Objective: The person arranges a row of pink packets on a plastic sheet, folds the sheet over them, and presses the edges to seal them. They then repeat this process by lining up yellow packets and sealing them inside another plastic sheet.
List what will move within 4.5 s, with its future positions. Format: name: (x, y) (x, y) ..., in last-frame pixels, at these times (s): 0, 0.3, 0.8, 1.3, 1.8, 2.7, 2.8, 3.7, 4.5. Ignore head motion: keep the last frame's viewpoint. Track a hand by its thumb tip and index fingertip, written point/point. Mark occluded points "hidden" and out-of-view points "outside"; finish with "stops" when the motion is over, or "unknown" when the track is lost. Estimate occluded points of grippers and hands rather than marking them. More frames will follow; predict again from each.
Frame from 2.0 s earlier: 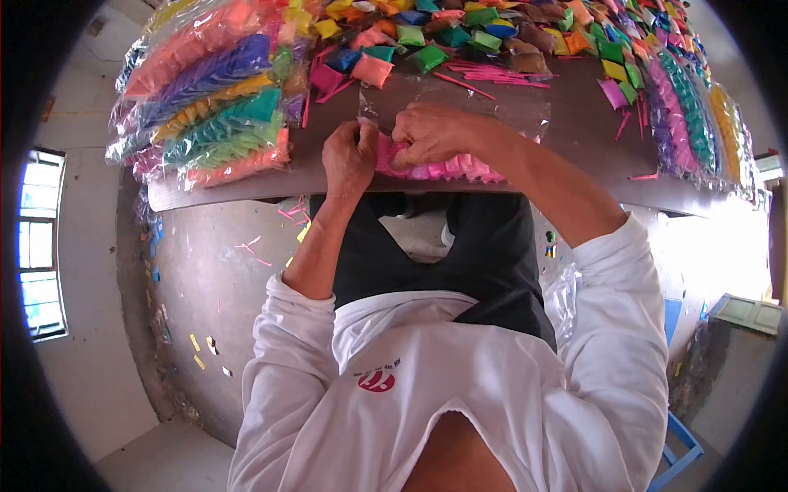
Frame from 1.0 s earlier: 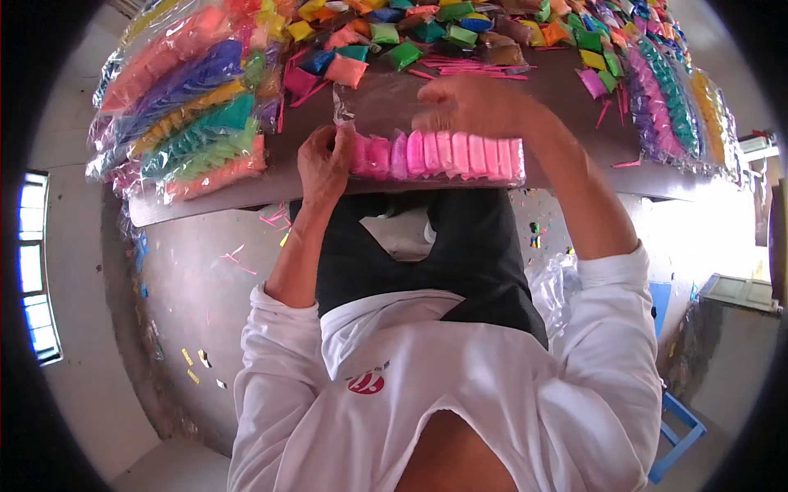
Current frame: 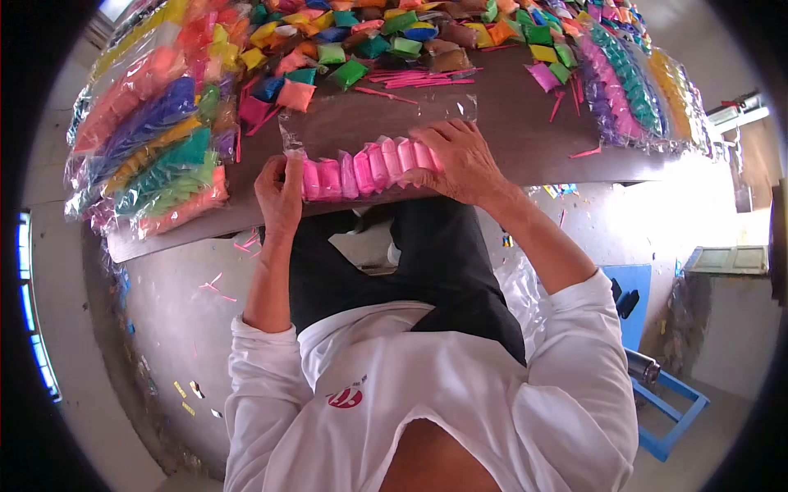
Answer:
left hand: (295, 156)/(297, 168) (291, 158)/(295, 169) (396, 144)/(381, 149) (400, 147)/(380, 159) (316, 108)/(309, 131) (323, 161)/(310, 178) (318, 160)/(308, 179) (362, 162)/(350, 168) (362, 162)/(354, 164)
right hand: (411, 171)/(422, 132) (402, 172)/(413, 117) (403, 176)/(398, 136) (435, 152)/(436, 129) (410, 166)/(413, 136) (375, 166)/(387, 146) (388, 151)/(401, 131) (363, 121)/(367, 98) (374, 154)/(371, 143)

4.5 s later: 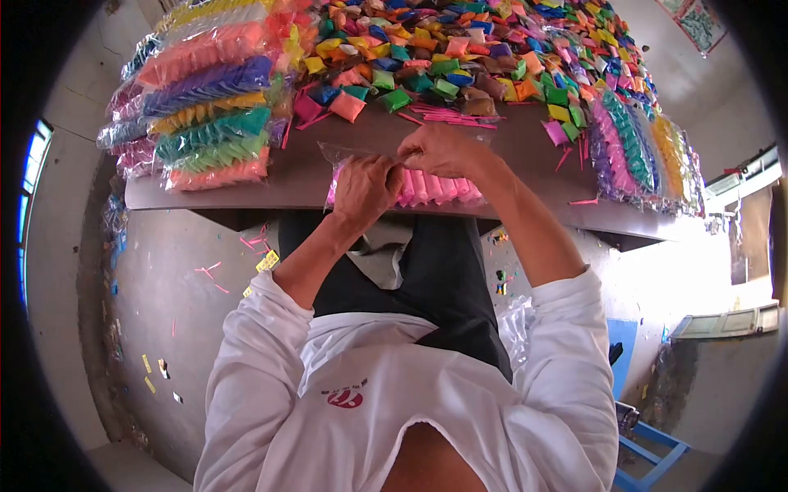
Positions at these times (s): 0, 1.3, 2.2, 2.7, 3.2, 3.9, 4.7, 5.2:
left hand: (399, 168)/(392, 169) (324, 142)/(317, 170) (348, 139)/(337, 162) (341, 137)/(344, 154) (341, 133)/(345, 138) (318, 180)/(317, 179) (314, 163)/(314, 179) (319, 151)/(328, 172)
right hand: (410, 164)/(407, 157) (414, 192)/(410, 183) (413, 197)/(407, 191) (411, 195)/(405, 189) (411, 197)/(404, 189) (415, 194)/(415, 189) stops

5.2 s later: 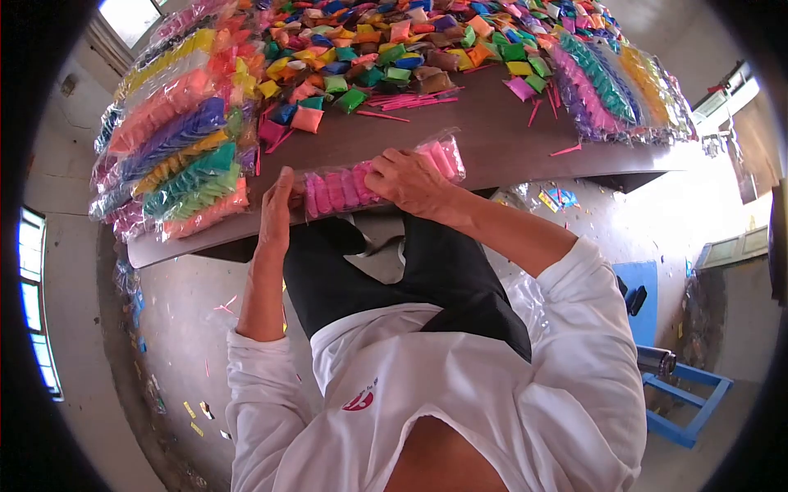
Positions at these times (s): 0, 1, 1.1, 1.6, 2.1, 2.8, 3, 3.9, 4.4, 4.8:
left hand: (285, 169)/(300, 186) (294, 183)/(301, 194) (296, 183)/(303, 195) (295, 183)/(302, 195) (296, 185)/(302, 196) (301, 189)/(306, 191) stops
right hand: (383, 187)/(379, 181) (445, 112)/(452, 141) (441, 115)/(448, 143) (442, 119)/(445, 136) (449, 147)/(455, 154) (413, 180)/(417, 145) (404, 198)/(405, 166) (377, 204)/(365, 180) (393, 201)/(390, 168) (408, 192)/(409, 160)

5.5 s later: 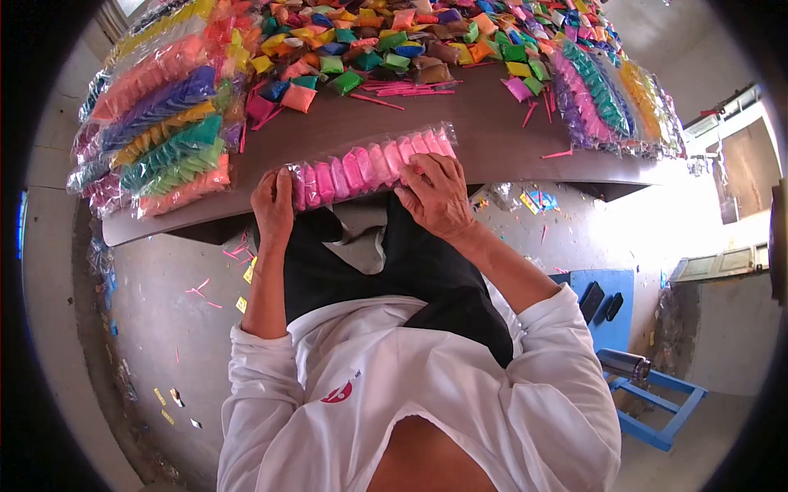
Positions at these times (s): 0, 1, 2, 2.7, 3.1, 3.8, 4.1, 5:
left hand: (282, 171)/(286, 174) (332, 141)/(315, 137) (344, 160)/(328, 149) (365, 139)/(359, 133) (366, 145)/(358, 143) (365, 189)/(364, 169) stops
right hand: (402, 190)/(405, 170) (397, 187)/(394, 168) (383, 198)/(385, 157) (377, 202)/(387, 156) (370, 207)/(386, 156) (378, 203)/(382, 161) (418, 181)/(422, 149) (390, 184)/(383, 153)

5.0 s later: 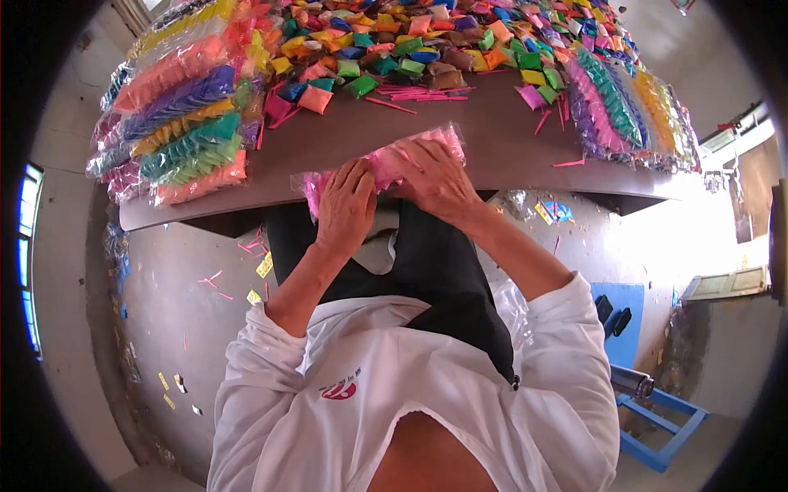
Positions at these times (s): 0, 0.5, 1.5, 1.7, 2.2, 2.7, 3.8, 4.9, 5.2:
clear plastic pack of pink packets: (384, 166) (377, 169) (407, 153) (463, 120) (647, 95) (652, 102) (639, 106) stops
left hand: (372, 190)/(372, 172) (350, 199)/(345, 181) (343, 256)/(341, 259) (345, 254)/(342, 258) (357, 241)/(352, 245) (376, 238)/(368, 242) (385, 238)/(379, 238) (383, 243)/(379, 242) (385, 238)/(383, 242)
right hand: (398, 186)/(391, 155) (396, 181)/(386, 161) (414, 162)/(414, 151) (471, 130)/(474, 120) (659, 95)/(653, 98) (660, 94)/(658, 102) (644, 93)/(644, 93) (624, 89)/(624, 85) (503, 132)/(509, 122)

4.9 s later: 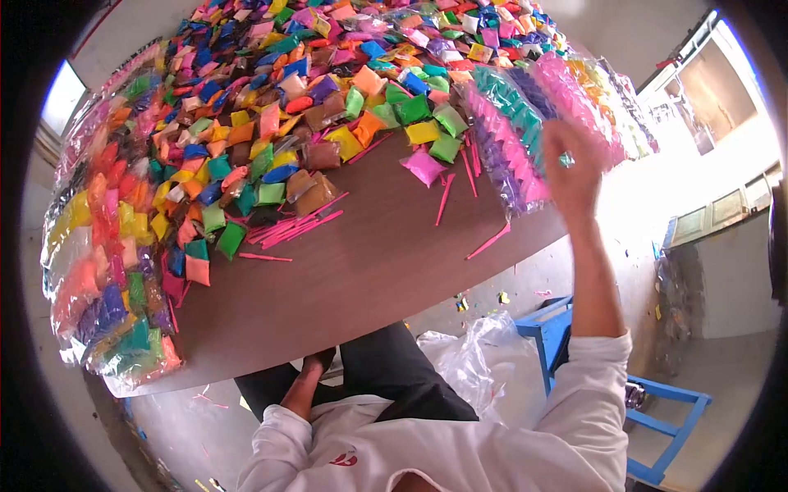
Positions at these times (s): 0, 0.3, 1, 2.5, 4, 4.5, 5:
left hand: (331, 345)/(327, 345) (327, 352)/(328, 352) (232, 374)/(248, 380) (225, 309)/(220, 315) (234, 306)/(230, 315) (328, 278)/(316, 285) (324, 286)/(314, 288)
right hand: (547, 138)/(545, 128) (389, 255)/(393, 238) (382, 258)/(386, 244) (451, 140)/(459, 119) (434, 138)/(446, 126) (404, 128)/(413, 108) (423, 114)/(433, 117)

